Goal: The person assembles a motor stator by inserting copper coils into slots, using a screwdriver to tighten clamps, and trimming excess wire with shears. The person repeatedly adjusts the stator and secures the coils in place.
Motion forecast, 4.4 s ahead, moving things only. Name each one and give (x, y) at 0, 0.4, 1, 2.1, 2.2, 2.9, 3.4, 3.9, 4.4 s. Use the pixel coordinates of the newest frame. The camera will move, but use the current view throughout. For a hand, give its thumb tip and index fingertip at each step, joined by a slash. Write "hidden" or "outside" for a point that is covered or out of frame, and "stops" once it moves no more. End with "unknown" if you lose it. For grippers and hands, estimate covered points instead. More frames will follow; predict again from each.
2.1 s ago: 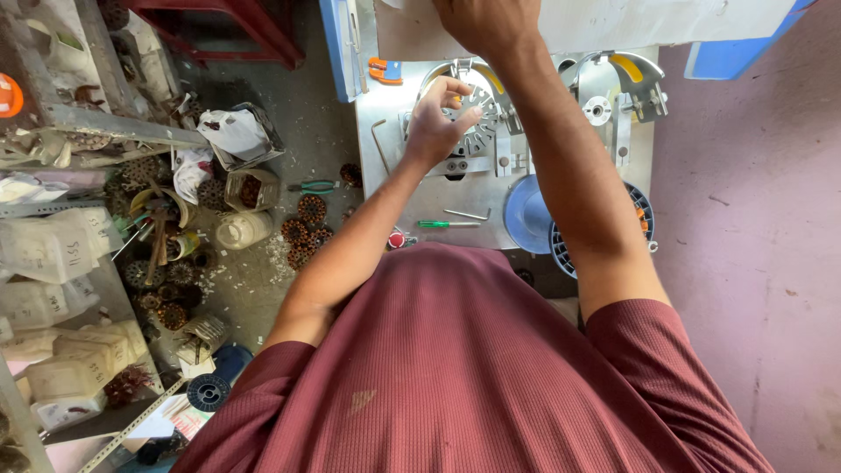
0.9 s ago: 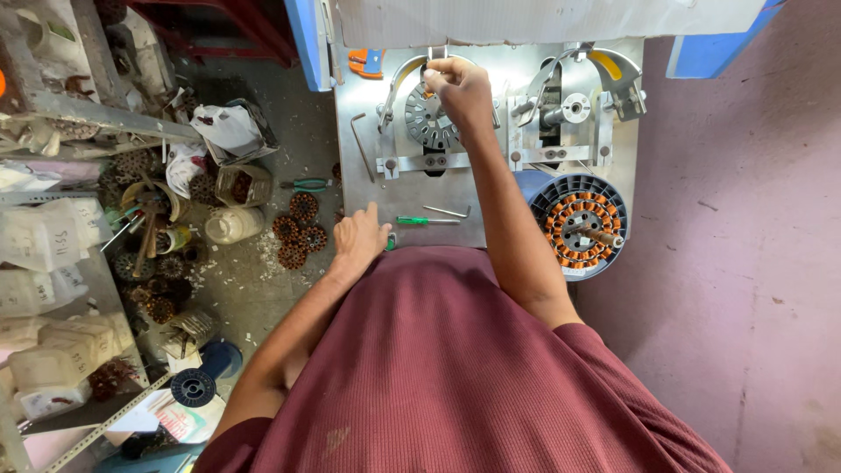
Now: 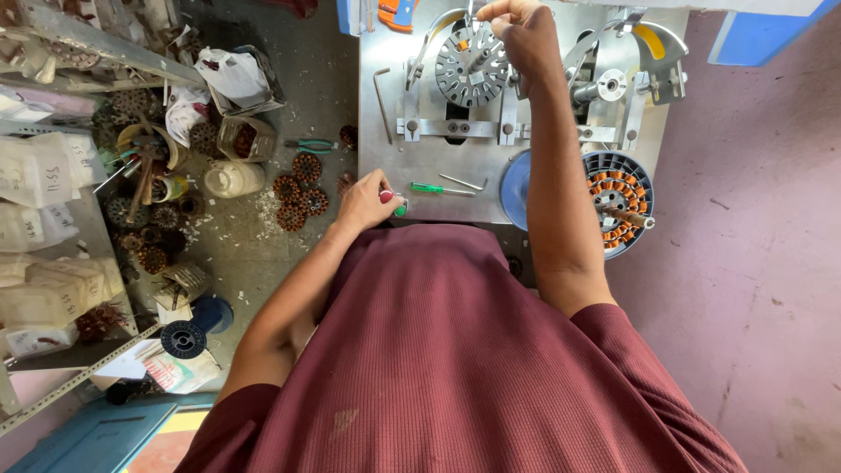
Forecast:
green-handled screwdriver: (439, 191) (439, 191) (439, 191) (439, 191) (439, 191) (414, 181) (379, 146) (387, 137) (386, 141)
small hex key: (464, 183) (464, 183) (464, 183) (464, 183) (464, 183) (459, 180) (435, 183) (418, 167) (412, 164)
left hand: (398, 201)/(383, 188) (392, 196)/(383, 189) (391, 197)/(383, 189) (401, 189)/(395, 174) (422, 183)/(419, 162) (421, 173)/(419, 164) (386, 142)/(373, 132) (396, 130)/(379, 112) (397, 133)/(381, 109)
right hand: (496, 24)/(482, 15) (494, 25)/(478, 16) (493, 14)/(479, 6) (486, 147)/(484, 142) (480, 169)/(480, 166) (479, 188)/(476, 174) (453, 170)/(450, 170) (431, 153)/(431, 149) (430, 158)/(428, 154)

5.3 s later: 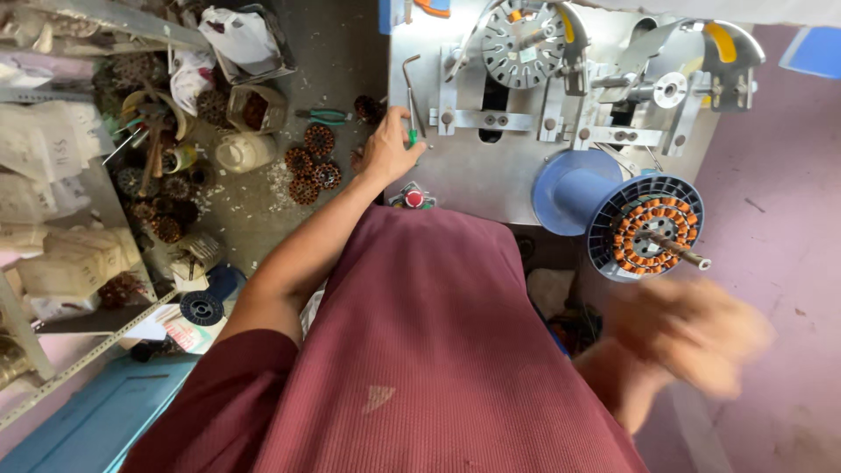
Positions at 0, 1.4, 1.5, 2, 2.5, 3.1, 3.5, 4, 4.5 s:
green-handled screwdriver: (411, 127) (423, 131) (420, 133) (452, 115) stops
small hex key: hidden hidden (550, 275) (447, 171) (482, 157) stops
blue plastic spool: (618, 214) (618, 214) (618, 214) (618, 214) (640, 186) (661, 210) (632, 207) (597, 188) (594, 184)
copper-wound stator with shaft: (654, 236) (654, 236) (654, 236) (654, 236) (654, 236) (692, 224) (671, 229) (639, 193) (710, 195)
left hand: (421, 146)/(405, 115) (432, 150)/(415, 104) (428, 155)/(413, 103) (428, 148)/(400, 108) (479, 136)/(466, 128) (604, 200)/(621, 164) (625, 181)/(641, 160) (616, 135)/(635, 125) (656, 217)/(678, 199)
right hand: (567, 299)/(552, 263) (696, 418)/(723, 412) (562, 295)/(570, 284) (454, 189)/(456, 170) (578, 240)/(576, 226) (688, 244)/(700, 240) (627, 274)/(628, 247) (580, 254)/(592, 230) (693, 242)/(721, 225)

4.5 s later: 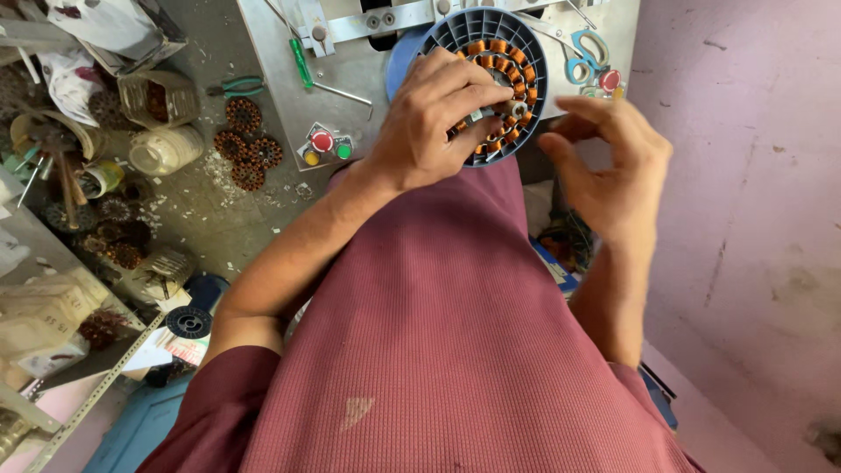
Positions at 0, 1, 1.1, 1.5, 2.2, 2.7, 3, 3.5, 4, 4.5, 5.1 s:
blue plastic spool: (467, 81) (467, 81) (467, 81) (467, 81) (467, 81) (467, 81) (467, 81) (467, 81) (479, 103) (479, 118) (473, 135)
copper-wound stator with shaft: (489, 95) (490, 130) (491, 125) (506, 165) (518, 204) (562, 345) (538, 224) (514, 139) (529, 165) (533, 133) (517, 143)
left hand: (497, 122)/(508, 93) (515, 143)/(512, 115) (515, 140)/(512, 113) (520, 144)/(513, 111) (537, 134)/(522, 113) (466, 214)/(463, 203) (430, 169)/(431, 162) (217, 144)/(183, 140) (472, 48)/(456, 33) (437, 122)/(417, 127) (334, 130)/(323, 133)
right hand: (553, 132)/(569, 105) (524, 141)/(530, 126) (519, 147)/(529, 128) (538, 121)/(555, 119) outside (558, 297)/(620, 89) (489, 245)/(556, 98) (479, 179)/(534, 57) (489, 206)/(562, 84) (492, 183)/(559, 71) (492, 194)/(533, 79)

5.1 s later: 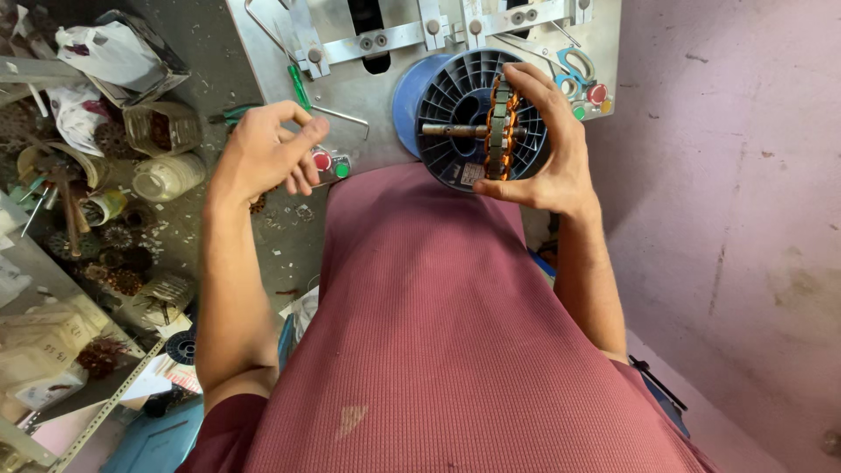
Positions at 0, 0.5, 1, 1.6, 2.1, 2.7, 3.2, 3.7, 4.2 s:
copper-wound stator with shaft: (499, 130) (506, 129) (516, 127) (509, 109) (506, 117) (506, 125) (466, 110) (456, 87) (454, 85)
left hand: (327, 128)/(316, 133) (484, 131)/(496, 90) (393, 148)/(396, 144) (299, 171)/(295, 167) (454, 164)/(448, 164) (448, 139)/(448, 142) (467, 129)/(473, 117) (466, 114)/(460, 125) (468, 129)/(464, 137)
right hand: (480, 186)/(514, 72) (473, 182)/(523, 74) (478, 183)/(535, 74) (472, 167)/(487, 110) (459, 206)/(456, 204) (564, 112)/(578, 111) (550, 87)/(540, 79) (540, 74)/(564, 64) (545, 62)/(574, 50)

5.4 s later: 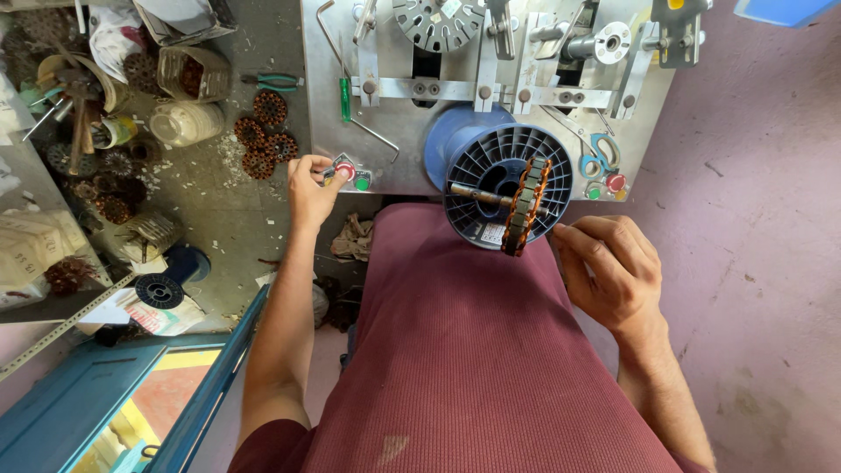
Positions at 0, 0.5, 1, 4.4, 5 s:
left hand: (345, 174)/(328, 165) (347, 174)/(332, 168) (356, 114)/(336, 109) unknown
right hand: (559, 229)/(562, 227) (553, 228)/(559, 226) (550, 239)/(574, 227) (563, 267)/(585, 257) (563, 261)/(584, 252)

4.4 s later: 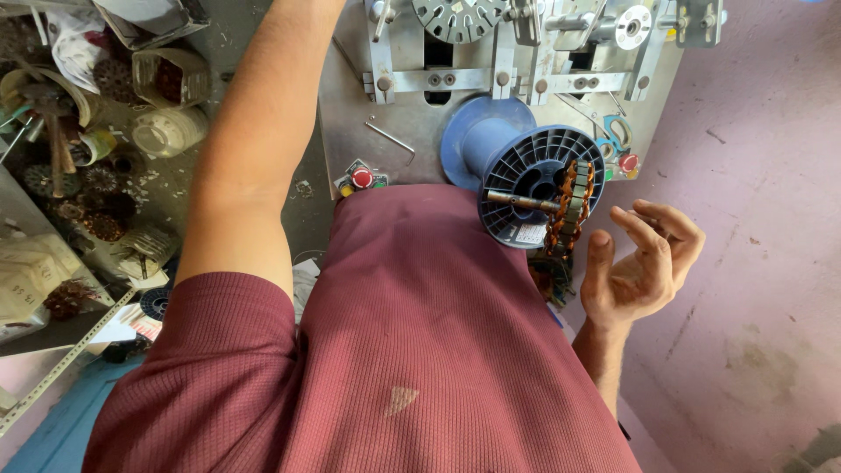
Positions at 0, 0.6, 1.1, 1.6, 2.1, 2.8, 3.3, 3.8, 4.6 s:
green-handled screwdriver: hidden hidden outside (405, 43) (416, 30) (429, 12) (422, 7) stops
right hand: (596, 226)/(617, 214) (595, 220)/(616, 209) (592, 230)/(611, 223) (416, 64)/(412, 29) (418, 29)/outside (427, 26)/outside (420, 23)/outside (422, 20)/outside (422, 21)/outside

